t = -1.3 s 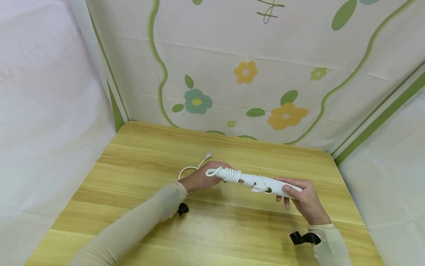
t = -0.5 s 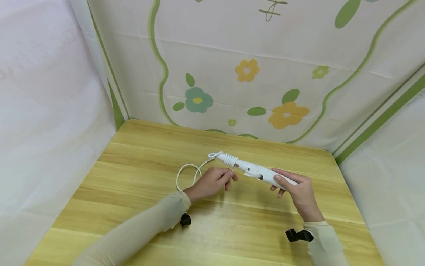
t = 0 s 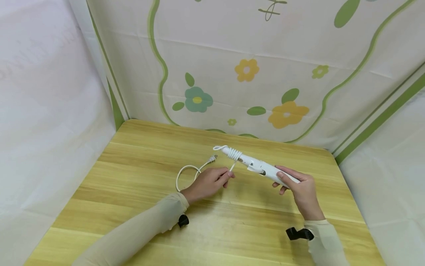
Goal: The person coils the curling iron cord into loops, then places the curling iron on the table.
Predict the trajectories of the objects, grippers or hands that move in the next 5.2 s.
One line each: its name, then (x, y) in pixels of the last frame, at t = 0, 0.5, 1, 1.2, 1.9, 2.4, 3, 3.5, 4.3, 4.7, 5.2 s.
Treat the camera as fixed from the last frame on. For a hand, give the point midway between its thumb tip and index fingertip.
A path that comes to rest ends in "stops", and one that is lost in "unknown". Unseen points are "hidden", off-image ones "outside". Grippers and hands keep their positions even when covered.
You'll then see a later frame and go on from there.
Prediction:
white curling iron with cord: (259, 166) (263, 161) (259, 165) (253, 173) (247, 189) (247, 192) (254, 172) (255, 164) (259, 158) stops
left hand: (232, 180) (228, 179) (226, 177) (224, 170) (226, 170) (229, 183) (233, 176) (232, 170) (230, 167) stops
right hand: (278, 172) (282, 170) (277, 172) (271, 177) (266, 189) (271, 191) (276, 178) (275, 171) (277, 165) stops

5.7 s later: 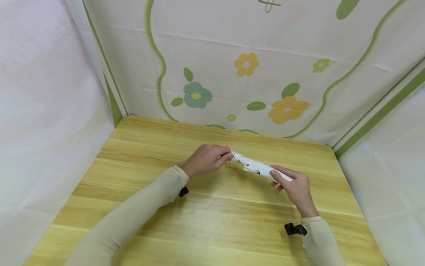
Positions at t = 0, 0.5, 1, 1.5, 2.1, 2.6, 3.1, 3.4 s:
white curling iron with cord: (255, 166) (250, 183) (256, 182) (259, 178) (256, 165) (255, 162) (263, 158) (266, 160)
left hand: (231, 160) (230, 166) (232, 169) (233, 176) (234, 174) (230, 173) stops
right hand: (273, 171) (268, 182) (278, 183) (282, 179) (278, 170) (275, 168) (283, 165) (285, 167)

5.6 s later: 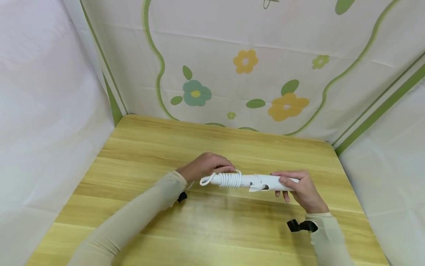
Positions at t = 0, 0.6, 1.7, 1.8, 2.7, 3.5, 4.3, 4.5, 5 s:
white curling iron with cord: (253, 182) (253, 162) (256, 158) (254, 161) (243, 188) (250, 172) (255, 153) (256, 154) (249, 164)
left hand: (233, 174) (236, 173) (227, 166) (227, 165) (229, 175) (232, 170) (233, 167) (233, 169) (232, 172)
right hand: (278, 178) (276, 166) (275, 163) (273, 165) (263, 184) (275, 173) (279, 161) (278, 162) (268, 168)

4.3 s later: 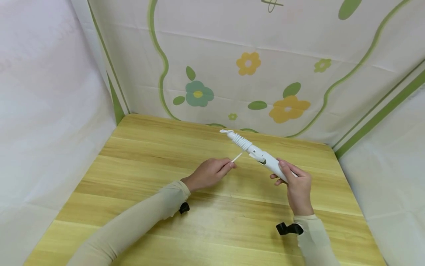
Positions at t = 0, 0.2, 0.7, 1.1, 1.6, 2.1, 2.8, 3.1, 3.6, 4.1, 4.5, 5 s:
white curling iron with cord: (257, 154) (257, 155) (251, 165) (241, 178) (241, 193) (244, 192) (248, 179) (248, 167) (247, 163) (243, 167) (241, 168) (237, 175)
left hand: (235, 168) (234, 170) (233, 172) (230, 176) (232, 187) (235, 184) (237, 176) (234, 173) (236, 172) (230, 178) (228, 179) (230, 173)
right hand: (281, 163) (280, 164) (270, 170) (261, 179) (261, 188) (268, 187) (272, 178) (272, 172) (269, 168) (263, 172) (261, 173) (257, 177)

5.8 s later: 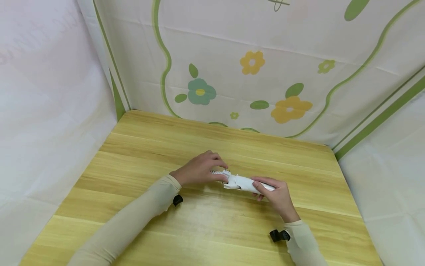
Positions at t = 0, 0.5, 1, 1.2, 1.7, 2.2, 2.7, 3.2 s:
white curling iron with cord: (234, 181) (231, 182) (229, 182) (228, 182) (226, 178) (222, 167) (220, 158) (220, 157)
left hand: (228, 178) (223, 180) (218, 183) (218, 183) (216, 180) (214, 167) (213, 159) (213, 158)
right hand: (254, 183) (251, 184) (248, 184) (246, 185) (242, 182) (235, 173) (233, 164) (234, 161)

